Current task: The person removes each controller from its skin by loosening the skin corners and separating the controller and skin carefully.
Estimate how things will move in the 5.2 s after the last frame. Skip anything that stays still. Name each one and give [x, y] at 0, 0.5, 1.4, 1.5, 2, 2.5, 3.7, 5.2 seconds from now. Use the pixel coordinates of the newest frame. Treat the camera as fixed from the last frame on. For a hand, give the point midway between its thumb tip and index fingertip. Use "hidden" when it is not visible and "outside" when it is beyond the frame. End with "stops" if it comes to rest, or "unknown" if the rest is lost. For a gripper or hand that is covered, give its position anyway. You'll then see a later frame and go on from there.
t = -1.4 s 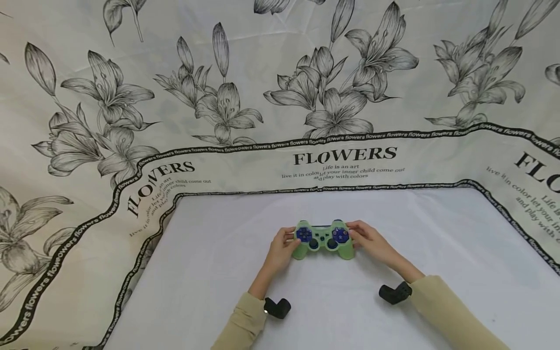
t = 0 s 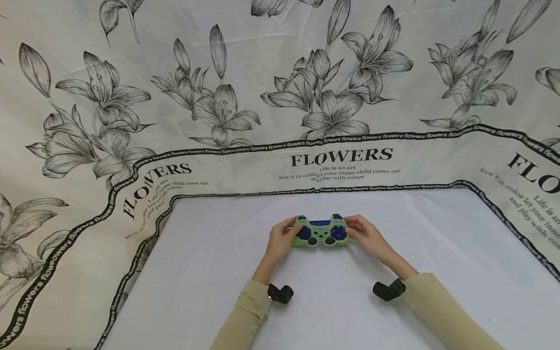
left hand: [308, 220] [308, 219] [310, 224] [310, 224] [311, 226] [310, 226] [310, 227] [316, 232]
right hand: [353, 223] [352, 224] [354, 227] [354, 227] [345, 221] [338, 226] [340, 231] [339, 234]

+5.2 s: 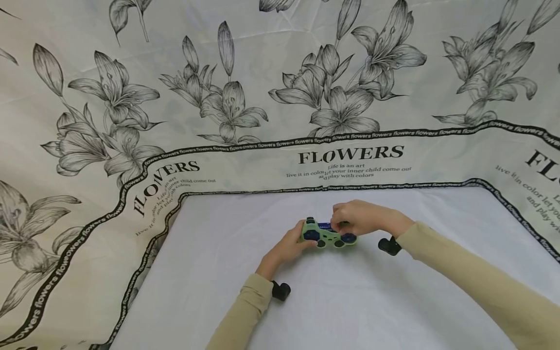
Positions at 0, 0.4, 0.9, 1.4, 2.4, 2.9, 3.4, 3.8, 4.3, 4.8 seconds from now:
right hand: [347, 233] [346, 226] [347, 226] [344, 228] [346, 227] [352, 227] [353, 224] [355, 223] [359, 223] [364, 228]

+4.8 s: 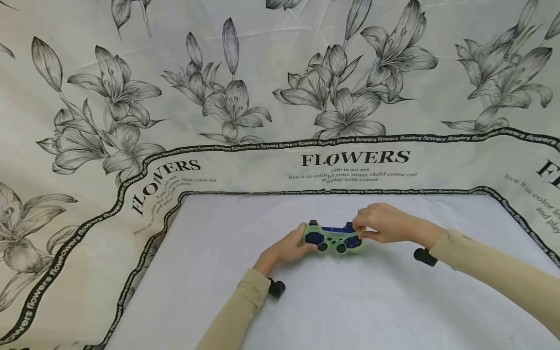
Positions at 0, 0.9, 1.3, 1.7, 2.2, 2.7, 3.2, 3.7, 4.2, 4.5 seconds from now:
right hand: [367, 234] [372, 247] [371, 249] [371, 250] [379, 245] [368, 241] [367, 243] [365, 235] [358, 227] [360, 229]

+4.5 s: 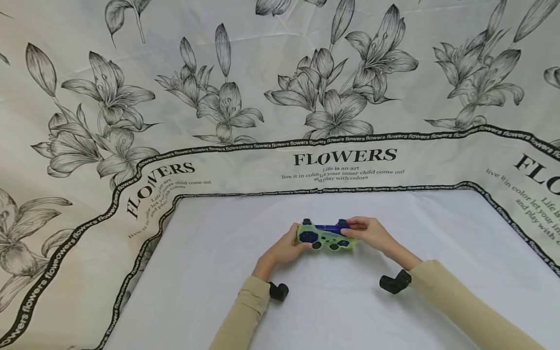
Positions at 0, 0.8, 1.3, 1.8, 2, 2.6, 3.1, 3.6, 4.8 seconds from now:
left hand: [317, 236] [315, 234] [319, 230] [326, 232] [326, 232] [326, 235] [326, 235] [327, 238] [331, 242]

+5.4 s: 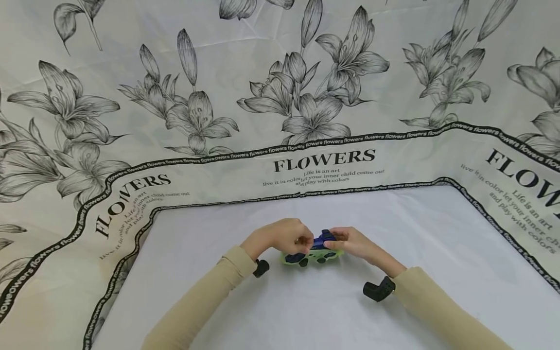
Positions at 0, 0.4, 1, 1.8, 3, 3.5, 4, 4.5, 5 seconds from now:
left hand: [315, 250] [314, 247] [311, 245] [312, 248] [314, 248] [316, 251] [315, 249] [310, 244] [303, 254]

